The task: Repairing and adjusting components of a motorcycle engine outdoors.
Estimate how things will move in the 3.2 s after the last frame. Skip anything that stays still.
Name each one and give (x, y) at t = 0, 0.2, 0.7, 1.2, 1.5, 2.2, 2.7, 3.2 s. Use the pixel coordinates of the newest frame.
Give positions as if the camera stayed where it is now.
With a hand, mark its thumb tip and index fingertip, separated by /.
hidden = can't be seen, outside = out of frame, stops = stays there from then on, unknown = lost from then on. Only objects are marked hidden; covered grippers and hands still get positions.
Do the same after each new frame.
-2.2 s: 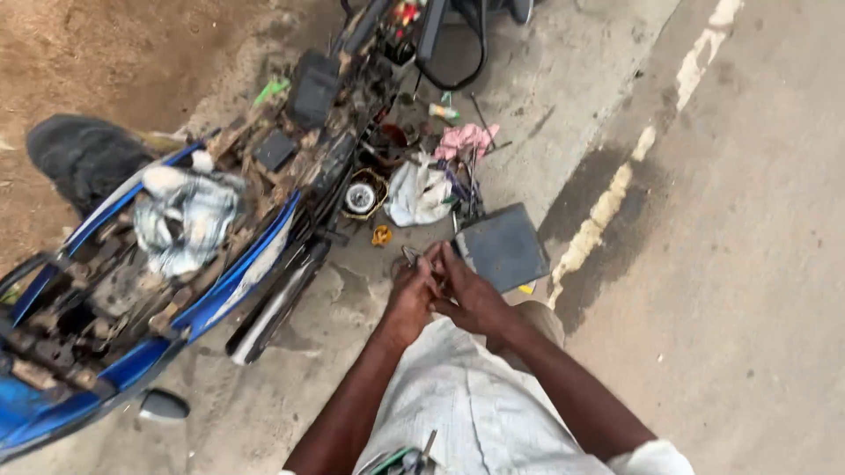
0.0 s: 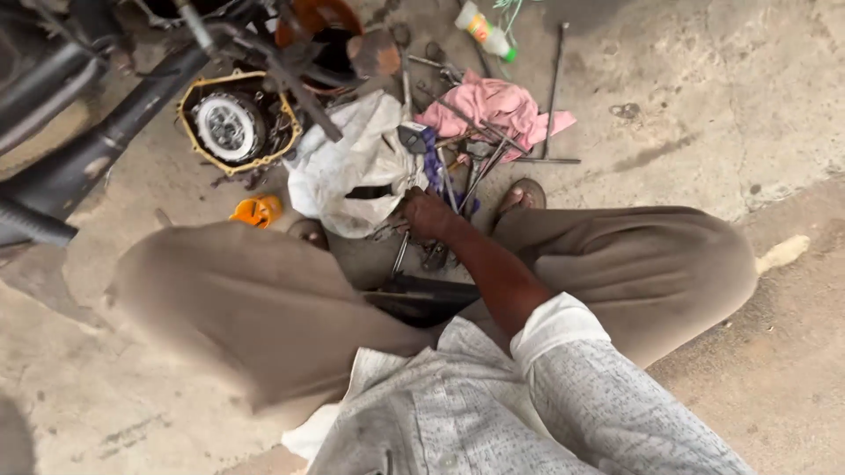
silver ring spanner: hidden hidden hidden (475, 151) outside outside outside outside
right hand: (408, 235)/(407, 220) (432, 203)/(436, 189) (463, 199)/(476, 194) (473, 164)/(466, 164) outside outside outside outside

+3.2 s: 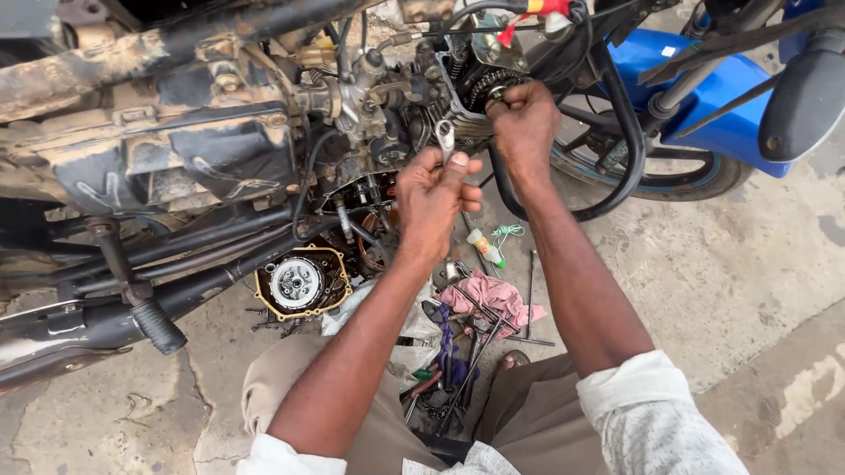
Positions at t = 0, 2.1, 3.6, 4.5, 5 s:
silver ring spanner: (454, 174) (301, 212) (328, 201) (326, 204) (327, 210)
small sprocket bolt: (498, 92) hidden (488, 73) stops
left hand: (460, 157)/(465, 164) (326, 187)/(315, 195) (360, 184)/(361, 173) (367, 183)/(364, 168) (370, 184)/(365, 166)

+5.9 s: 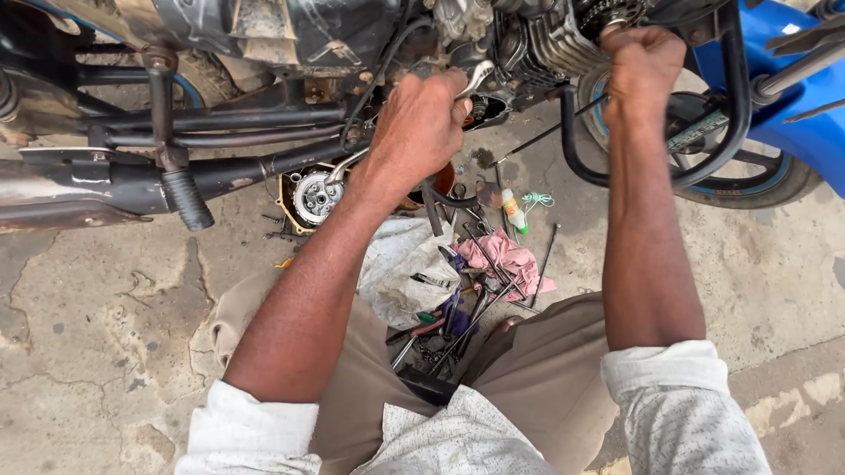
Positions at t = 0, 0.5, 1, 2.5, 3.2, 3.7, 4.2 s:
right hand: (610, 34)/(617, 37) (606, 33)/(618, 33) (612, 12)/(622, 24) (607, 23)/(624, 19) (607, 26)/(617, 24) (614, 25)/(618, 18) (603, 21)/(616, 18)

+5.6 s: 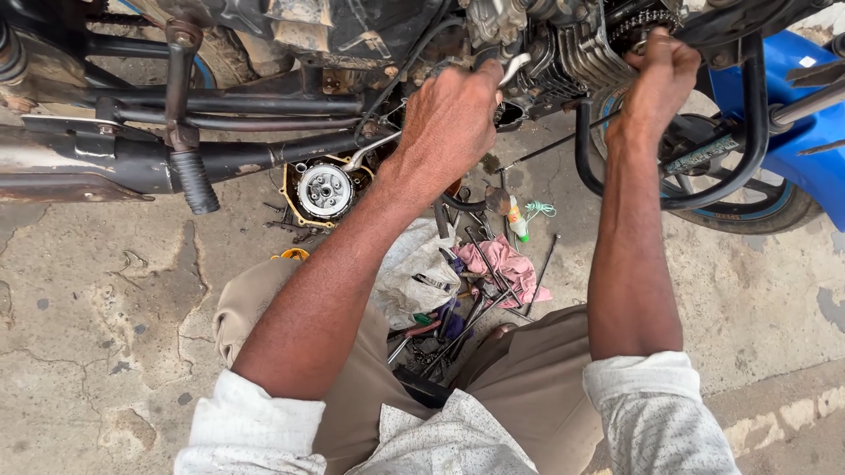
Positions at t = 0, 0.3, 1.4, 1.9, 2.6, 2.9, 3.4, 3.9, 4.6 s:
silver ring spanner: (440, 112) (436, 114) (446, 84) (448, 86) stops
small sprocket bolt: (647, 42) (638, 36) (645, 33) (641, 31) (637, 31) (645, 27) (639, 29) stops
left hand: (491, 99)/(494, 80) (486, 105)/(491, 79) (503, 56)/(496, 44) (503, 59)/(496, 50) (503, 61)/(498, 52) (503, 64)/(500, 49) (505, 65)/(500, 54) (498, 67)/(499, 53) (496, 68)/(503, 49)
right hand: (643, 42)/(658, 41) (617, 40)/(643, 22) (650, 31)/(655, 31) (631, 32)/(652, 29) (623, 33)/(642, 22) (637, 32)/(651, 30) (644, 24)/(648, 25) (640, 24)/(646, 26) (620, 32)/(643, 17)

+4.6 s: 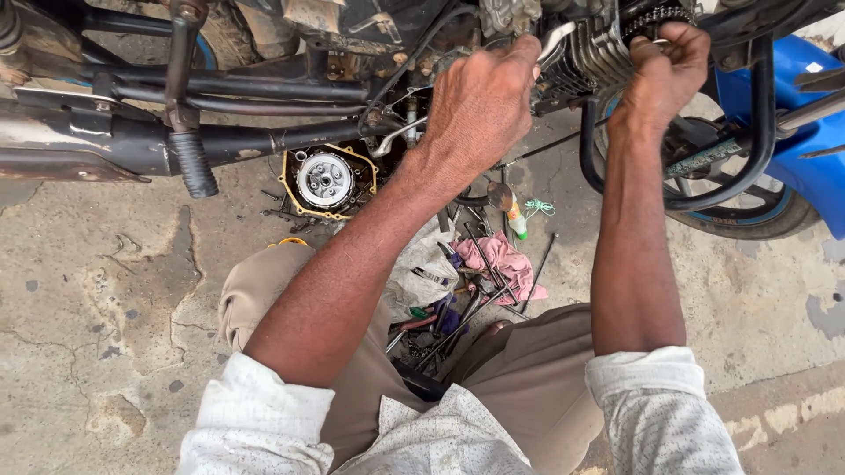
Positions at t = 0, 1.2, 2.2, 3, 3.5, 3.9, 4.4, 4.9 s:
silver ring spanner: (474, 91) (469, 95) (474, 101) (433, 84) (438, 82) stops
small sprocket bolt: (659, 42) (654, 43) hidden (650, 62) (648, 59) (649, 50) (648, 43) (639, 44)
left hand: (522, 73)/(530, 54) (519, 80)/(527, 54) (509, 88)/(527, 51) (483, 58)/(492, 29) (499, 63)/(498, 47) stops
right hand: (640, 45)/(664, 32) (647, 44)/(659, 45) (649, 51)/(660, 50) (630, 61)/(654, 51) (630, 55)/(657, 47) (636, 51)/(653, 44) (636, 41)/(650, 36) (626, 41)/(646, 31)

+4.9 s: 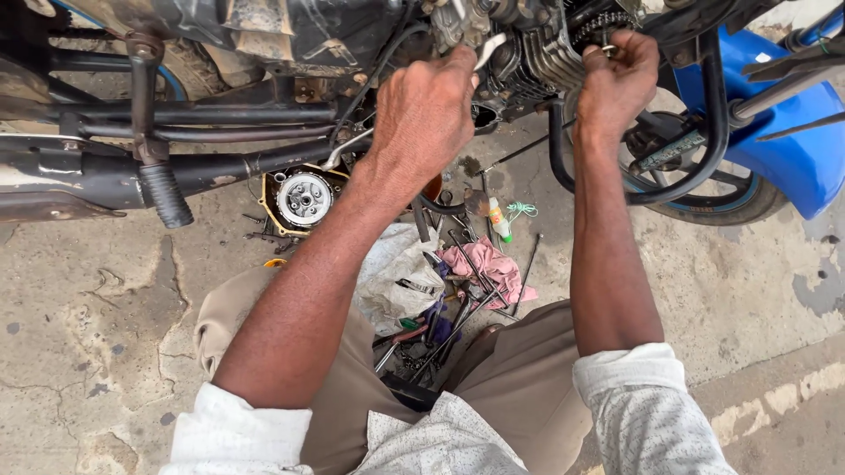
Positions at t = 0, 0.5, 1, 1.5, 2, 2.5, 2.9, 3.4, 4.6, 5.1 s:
silver ring spanner: (416, 102) (420, 102) (421, 103) (420, 102) (420, 101) (465, 98) (550, 89) (542, 57) (532, 47) (546, 39)
small sprocket bolt: (607, 49) (608, 49) (609, 48) (604, 48) (605, 50) (643, 62) hidden hidden hidden hidden
camshaft sprocket: (603, 30) (603, 30) (603, 30) (603, 30) (603, 30) (603, 30) (603, 30) (606, 49) stops
left hand: (468, 80)/(467, 61) (464, 85)/(470, 55) (469, 85)/(472, 59) (468, 86)/(473, 66) (471, 88)/(475, 66) (516, 91)/(521, 77) (596, 67)/(609, 39) (589, 49)/(586, 24) (579, 43)/(581, 27) (594, 44)/(594, 34)
right hand: (595, 47)/(613, 37) (593, 46)/(612, 35) (594, 44)/(613, 35) (591, 48)/(610, 33) (590, 60)/(609, 42) (640, 69)/(655, 56) (616, 74)/(634, 58) (614, 61)/(626, 48) (619, 62)/(633, 51) (622, 60)/(634, 51)

